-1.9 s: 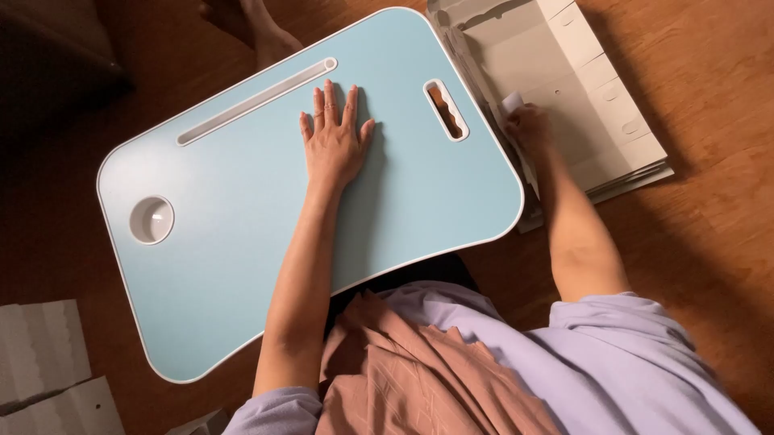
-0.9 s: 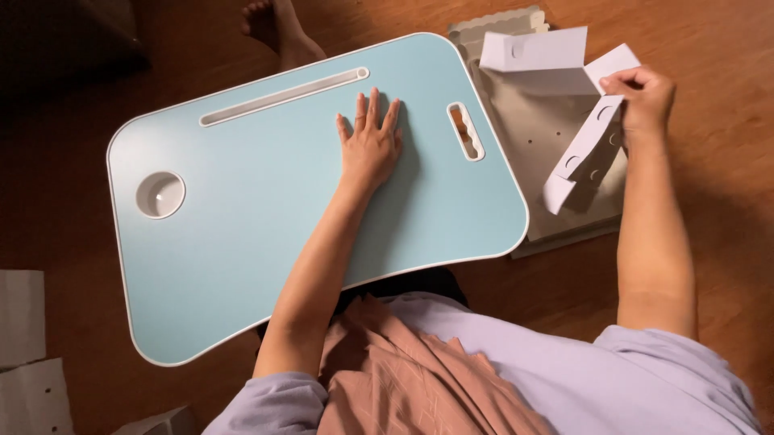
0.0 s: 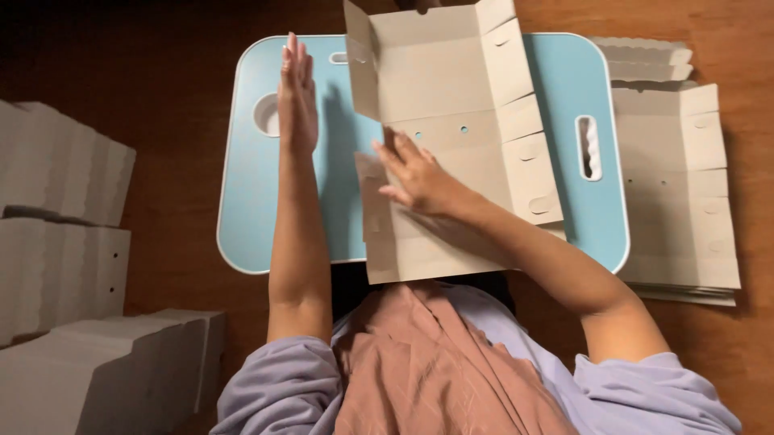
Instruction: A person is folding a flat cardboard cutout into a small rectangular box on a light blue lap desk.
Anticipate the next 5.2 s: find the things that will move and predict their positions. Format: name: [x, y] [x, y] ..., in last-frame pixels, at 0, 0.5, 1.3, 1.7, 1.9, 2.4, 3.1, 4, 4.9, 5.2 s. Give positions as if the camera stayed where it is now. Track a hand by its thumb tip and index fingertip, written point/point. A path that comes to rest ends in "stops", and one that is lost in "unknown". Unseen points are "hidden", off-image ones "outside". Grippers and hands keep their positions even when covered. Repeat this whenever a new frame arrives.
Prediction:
white cardboard box cutout: [445, 138] [461, 206] [460, 226] [460, 224] [461, 223] [459, 222] [451, 223] [441, 244] [445, 219] [442, 209]
left hand: [287, 65]/[293, 37] [455, 358]/[469, 280] [399, 317]/[398, 308] [398, 284]/[395, 274] [424, 299]/[441, 268] [445, 323]/[438, 271] [427, 268]/[415, 231] [399, 297]/[409, 267] [362, 245]/[368, 250] [361, 223]/[368, 229]
right hand: [381, 188]/[374, 143] [495, 297]/[491, 254] [530, 334]/[517, 326] [525, 295]/[524, 278] [518, 296]/[501, 278] [479, 347]/[485, 289] [435, 304]/[438, 252] [522, 356]/[489, 328] [532, 217]/[526, 225] [525, 200]/[516, 211]

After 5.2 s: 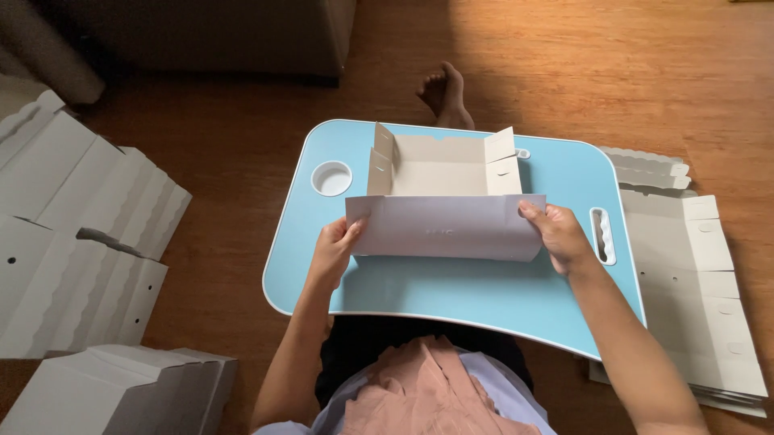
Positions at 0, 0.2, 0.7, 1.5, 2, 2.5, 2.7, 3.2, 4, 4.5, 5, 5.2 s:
white cardboard box cutout: [444, 210] [444, 209] [441, 211] [460, 202] [455, 205] [456, 204] [453, 203] [451, 205] [451, 210] [462, 221] stops
left hand: [363, 221]/[370, 227] [363, 221]/[367, 217] [374, 226]/[356, 224] [472, 238]/[472, 204] [447, 205]/[453, 199] [419, 192]/[416, 180] [412, 189]/[413, 183] [410, 193]/[411, 173] [390, 188]/[389, 169] [395, 175]/[404, 179] [439, 192]/[451, 180] [460, 207]/[462, 186]
right hand: [526, 205]/[517, 216] [526, 203]/[519, 208] [521, 203]/[524, 195] [484, 203]/[486, 174] [481, 156]/[481, 133] [495, 154]/[490, 133] [496, 159]/[481, 134] [485, 145]/[488, 123] [510, 161]/[498, 155] [516, 179]/[504, 182] [517, 191]/[490, 180] [516, 194]/[487, 181]

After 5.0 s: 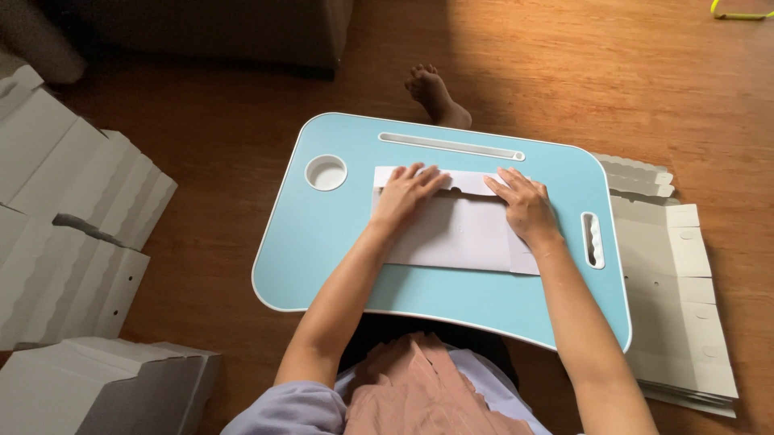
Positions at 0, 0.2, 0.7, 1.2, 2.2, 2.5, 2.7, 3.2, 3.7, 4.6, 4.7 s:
left hand: [434, 189]/[447, 177] [455, 205]/[457, 184] [461, 203]/[454, 176] [455, 196]/[444, 170] unknown
right hand: [511, 192]/[485, 180] [511, 195]/[482, 181] [463, 199]/[459, 174] [459, 198]/[466, 175] [459, 199]/[467, 175] [459, 200]/[467, 174] [459, 199]/[467, 175] [463, 198]/[462, 172] [476, 194]/[480, 172] [488, 191]/[507, 171] [484, 186]/[503, 169]

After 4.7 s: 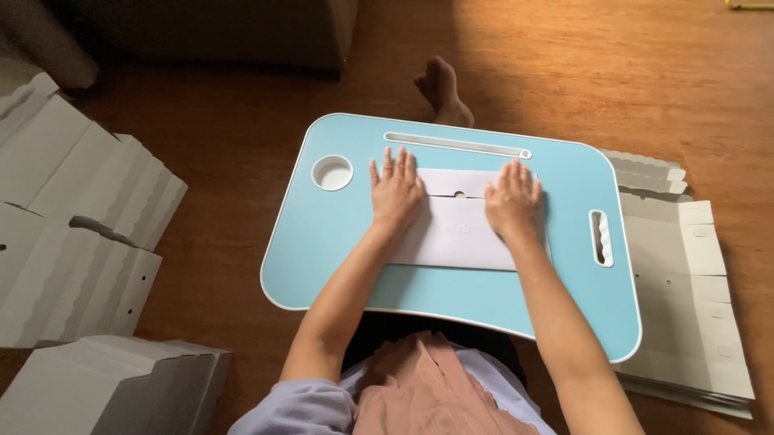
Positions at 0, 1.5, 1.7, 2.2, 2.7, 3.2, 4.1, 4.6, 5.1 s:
left hand: [417, 182]/[411, 154] [460, 199]/[463, 172] [427, 192]/[428, 165] [434, 192]/[435, 166] [445, 196]/[447, 169] [388, 218]/[368, 188] [417, 243]/[411, 211] [389, 236]/[369, 194] [386, 225]/[356, 185]
right hand: [488, 184]/[507, 166] [471, 193]/[482, 170] [504, 190]/[520, 170] [490, 188]/[505, 168] [478, 189]/[493, 169] [545, 225]/[564, 204] [482, 250]/[495, 220] [518, 248]/[535, 217] [525, 250]/[558, 212]

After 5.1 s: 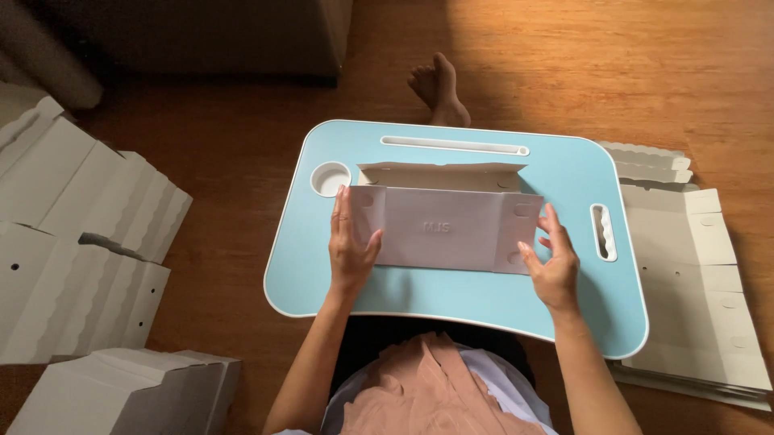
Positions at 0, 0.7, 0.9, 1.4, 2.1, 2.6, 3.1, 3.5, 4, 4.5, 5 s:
white cardboard box cutout: [443, 221] [450, 246] [448, 228] [451, 218] [455, 227] [466, 213] [455, 205] stops
left hand: [380, 228]/[347, 189] [367, 344]/[381, 298] [377, 314]/[382, 283] [367, 312]/[372, 263] [402, 309]/[419, 295] [423, 335]/[433, 320] [445, 336]/[462, 301] [453, 329]/[477, 296] [449, 322]/[478, 297] [452, 325]/[478, 296] [361, 246]/[359, 218]
right hand: [520, 245]/[550, 206] [554, 307]/[552, 303] [555, 309]/[537, 292] [554, 310]/[558, 270] [506, 326]/[504, 299] [478, 314]/[478, 305] [482, 327]/[478, 305] [525, 303]/[516, 288] [517, 268]/[534, 237] [480, 280]/[483, 254] [479, 278]/[480, 253]

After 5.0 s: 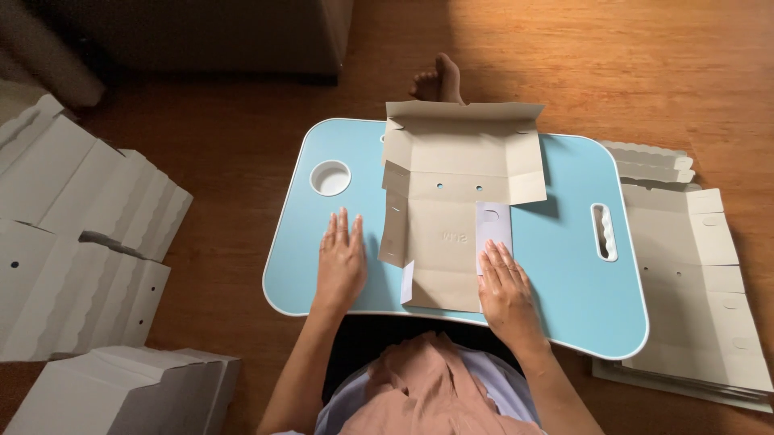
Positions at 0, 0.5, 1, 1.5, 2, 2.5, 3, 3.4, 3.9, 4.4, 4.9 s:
left hand: [361, 245]/[359, 217] [432, 243]/[425, 214] [479, 276]/[478, 232] [480, 274]/[483, 240] [483, 276]/[484, 241] [484, 277]/[481, 244] [347, 176]/[339, 169] [434, 183]/[405, 148] [429, 185]/[423, 179] [412, 169]/[415, 166] [411, 170]/[413, 155]
right hand: [479, 278]/[480, 253] [479, 278]/[481, 253] [478, 280]/[479, 253] [541, 210]/[543, 192] [509, 183]/[529, 151] [473, 204]/[480, 191] [474, 206]/[483, 188] [475, 206]/[482, 188] [474, 195]/[477, 199] [477, 186]/[479, 184] [476, 186]/[491, 172]

